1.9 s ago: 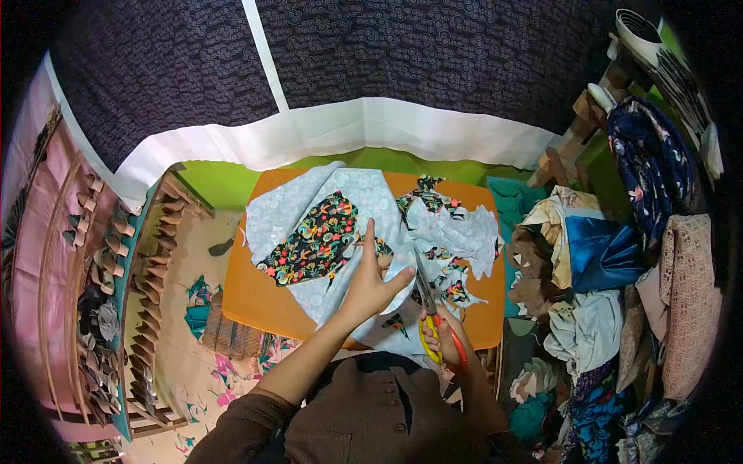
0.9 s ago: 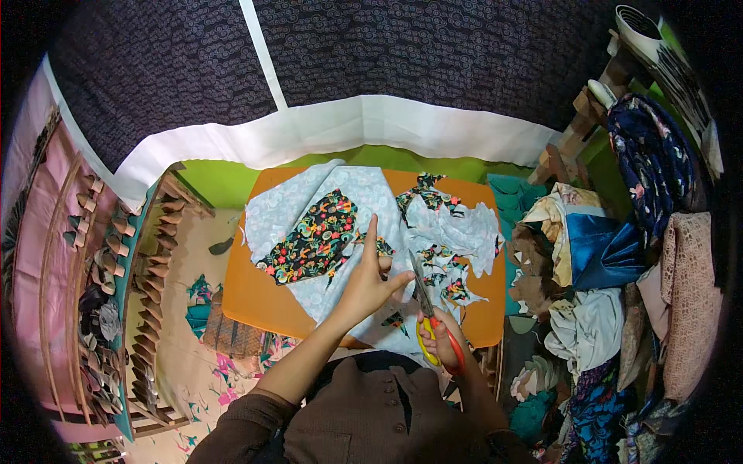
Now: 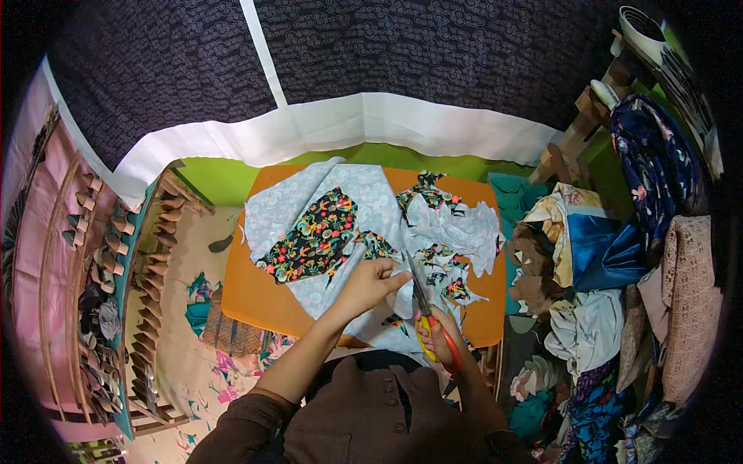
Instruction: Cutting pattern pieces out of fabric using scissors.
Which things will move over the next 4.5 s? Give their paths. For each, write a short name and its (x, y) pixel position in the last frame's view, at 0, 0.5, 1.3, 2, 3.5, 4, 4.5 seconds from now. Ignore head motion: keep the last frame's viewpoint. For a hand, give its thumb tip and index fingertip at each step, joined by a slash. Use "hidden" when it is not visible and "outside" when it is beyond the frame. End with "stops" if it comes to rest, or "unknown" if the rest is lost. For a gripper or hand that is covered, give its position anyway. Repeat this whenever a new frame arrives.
scissors with red and yellow handles: (426, 313) (428, 312) (432, 309) (427, 270) (425, 283) (417, 306) (415, 304)
small curved pale fabric piece: (402, 288) (400, 290) (399, 290) (394, 282) (373, 261) (380, 262) (380, 265)
left hand: (409, 275)/(388, 285) (408, 271)/(392, 285) (405, 278)/(385, 292) (377, 263)/(379, 263) (378, 265)/(377, 266) (388, 264)/(390, 265) (393, 267)/(392, 271)
right hand: (437, 320)/(416, 319) (435, 324)/(418, 316) (444, 313)/(421, 319) (401, 294)/(414, 270) (417, 295)/(416, 281) (409, 320)/(407, 303) (410, 315)/(405, 304)

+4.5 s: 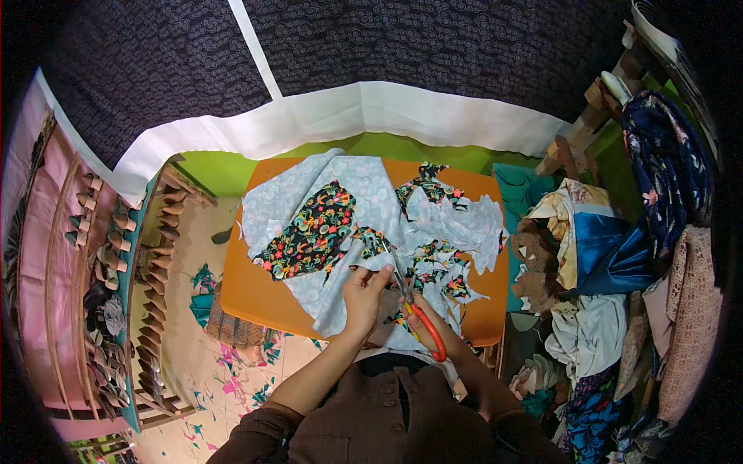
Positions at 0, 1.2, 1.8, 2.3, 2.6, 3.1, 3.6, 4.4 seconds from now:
left hand: (388, 267)/(388, 270) (386, 266)/(383, 266) (385, 266)/(382, 258) (391, 267)/(383, 270) (395, 275)/(389, 269) (390, 274)/(386, 263) (390, 281)/(384, 261) (388, 284)/(382, 258)
right hand: (405, 316)/(402, 303) (415, 312)/(398, 306) (421, 306)/(402, 312) (425, 298)/(404, 312) (428, 309)/(407, 313) (429, 307)/(411, 315) (425, 309)/(410, 319) (419, 310)/(407, 318)

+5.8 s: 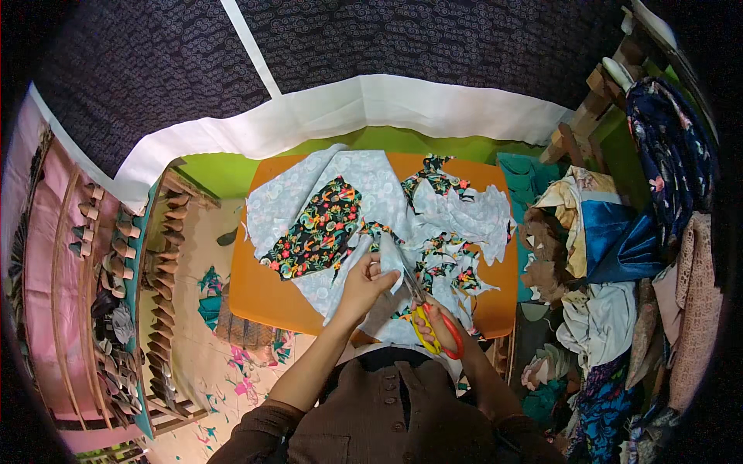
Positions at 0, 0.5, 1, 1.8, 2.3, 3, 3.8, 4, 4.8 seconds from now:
scissors with red and yellow handles: (421, 302) (422, 304) (422, 303) (423, 306) (422, 306) (419, 303) (427, 319) (428, 320) (454, 319)
small curved pale fabric piece: (390, 259) (395, 263) (395, 267) (393, 267) (394, 270) (393, 263) (406, 274) (407, 278) (428, 285)
left hand: (399, 270)/(394, 262) (401, 275)/(398, 272) (406, 277)/(400, 274) (400, 268)/(392, 278) (401, 271)/(391, 283) (394, 266)/(386, 280) (406, 276)/(394, 287) (408, 277)/(395, 288) (429, 279)/(423, 289)
right hand: (430, 304)/(414, 312) (429, 305)/(413, 309) (430, 304)/(416, 311) (425, 308)/(415, 314) (426, 305)/(412, 313) (430, 304)/(409, 310) (427, 312)/(413, 317) (433, 310)/(415, 318) (457, 322)/(440, 325)

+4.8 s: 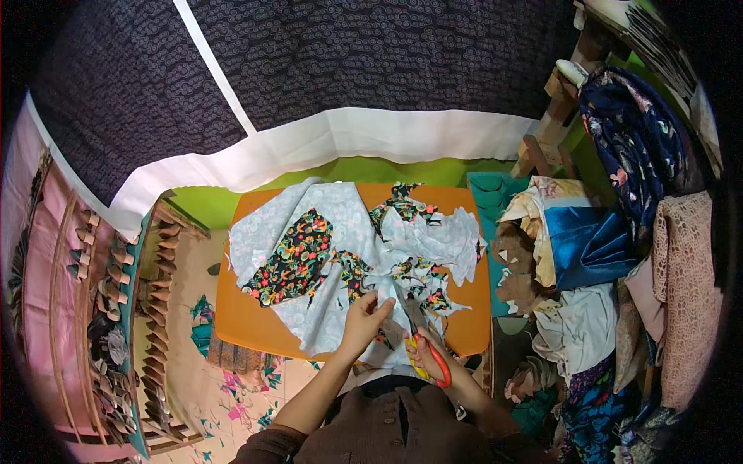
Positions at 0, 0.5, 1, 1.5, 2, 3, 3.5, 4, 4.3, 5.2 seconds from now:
scissors with red and yellow handles: (418, 335) (421, 339) (399, 340) (392, 342) (395, 345) (393, 338) (392, 333) (390, 334) stops
small curved pale fabric piece: (391, 304) (401, 308) (376, 306) (370, 303) (373, 304) (372, 299) (373, 290) (371, 291) (373, 292) (361, 290)
left hand: (391, 299)/(387, 308) (399, 302)/(397, 308) (377, 293)/(375, 301) (373, 302)/(366, 310) (378, 309)/(364, 320) (379, 305)/(374, 313) (376, 295)/(366, 308) (376, 300)/(360, 314) (377, 301)/(360, 314) (370, 300)/(365, 307)
right hand: (419, 337)/(406, 342) (424, 339)/(407, 344) (400, 343)/(395, 347) (399, 345)/(383, 349) (394, 352)/(386, 346) (393, 341)/(383, 342) (394, 337)/(382, 340) (391, 340)/(384, 340) (393, 338)/(382, 340) (388, 345)/(379, 341)

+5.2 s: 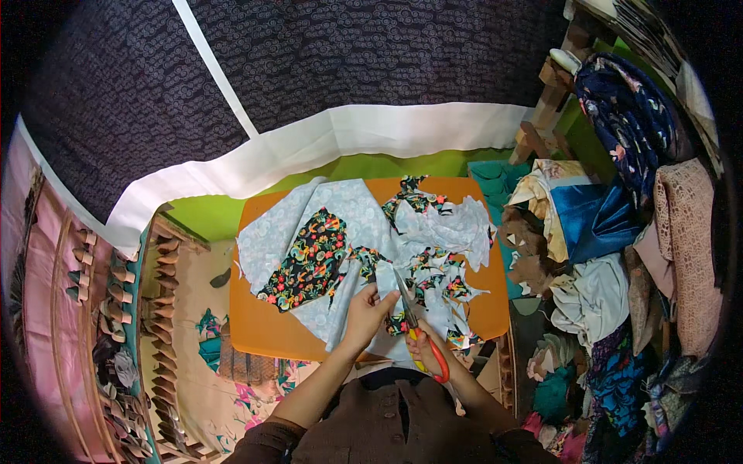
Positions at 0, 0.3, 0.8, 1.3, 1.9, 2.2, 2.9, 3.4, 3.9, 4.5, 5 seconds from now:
small curved pale fabric piece: (387, 282) (395, 284) (391, 285) (390, 293) (391, 299) (384, 294) (379, 300) (375, 306) (378, 299) (373, 304) (371, 309)
left hand: (397, 291)/(391, 299) (404, 295)/(387, 306) (398, 289)/(392, 297) (396, 295)/(391, 304) (401, 301)/(396, 309) (390, 291)/(388, 298) (388, 290)/(377, 304) (382, 294)/(373, 306) (379, 285)/(379, 291) (375, 292)/(374, 298) (373, 296)/(372, 303)
right hand: (419, 334)/(406, 333) (425, 333)/(409, 333) (420, 329)/(408, 332) (425, 333)/(409, 339) (429, 333)/(409, 340) (417, 333)/(404, 337) (418, 327)/(405, 334) (410, 325)/(402, 329) (409, 325)/(402, 330) (406, 322)/(396, 329) (412, 320)/(399, 332)

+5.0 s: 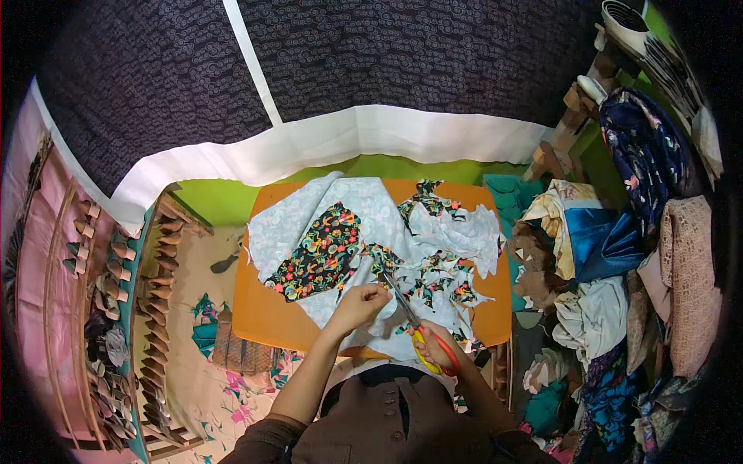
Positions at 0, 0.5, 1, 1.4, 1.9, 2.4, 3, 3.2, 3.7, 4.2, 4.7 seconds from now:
scissors with red and yellow handles: (418, 326) (416, 325) (428, 305) stops
small curved pale fabric piece: (387, 309) (387, 312) (381, 302) (377, 297) (388, 295) (435, 308) (464, 254) (466, 240) (456, 236) stops
left hand: (390, 296)/(388, 303) (392, 299)/(389, 307) (372, 279)/(376, 284) (358, 275)/(371, 274) (367, 277)/(382, 276) (410, 283)/(421, 289) (437, 246)/(436, 243) (441, 239)/(429, 229) (421, 301)/(415, 288) (362, 317)/(359, 302) (364, 319)/(364, 305)
right hand: (426, 323)/(410, 334) (426, 325)/(409, 332) (417, 317)/(432, 307) (427, 311)/(438, 296) (423, 304)/(422, 305) (463, 288)/(457, 278) (484, 245)/(478, 235) (491, 242)/(493, 230) (445, 307)/(442, 297) (401, 298)/(405, 288) (434, 266)/(435, 260)

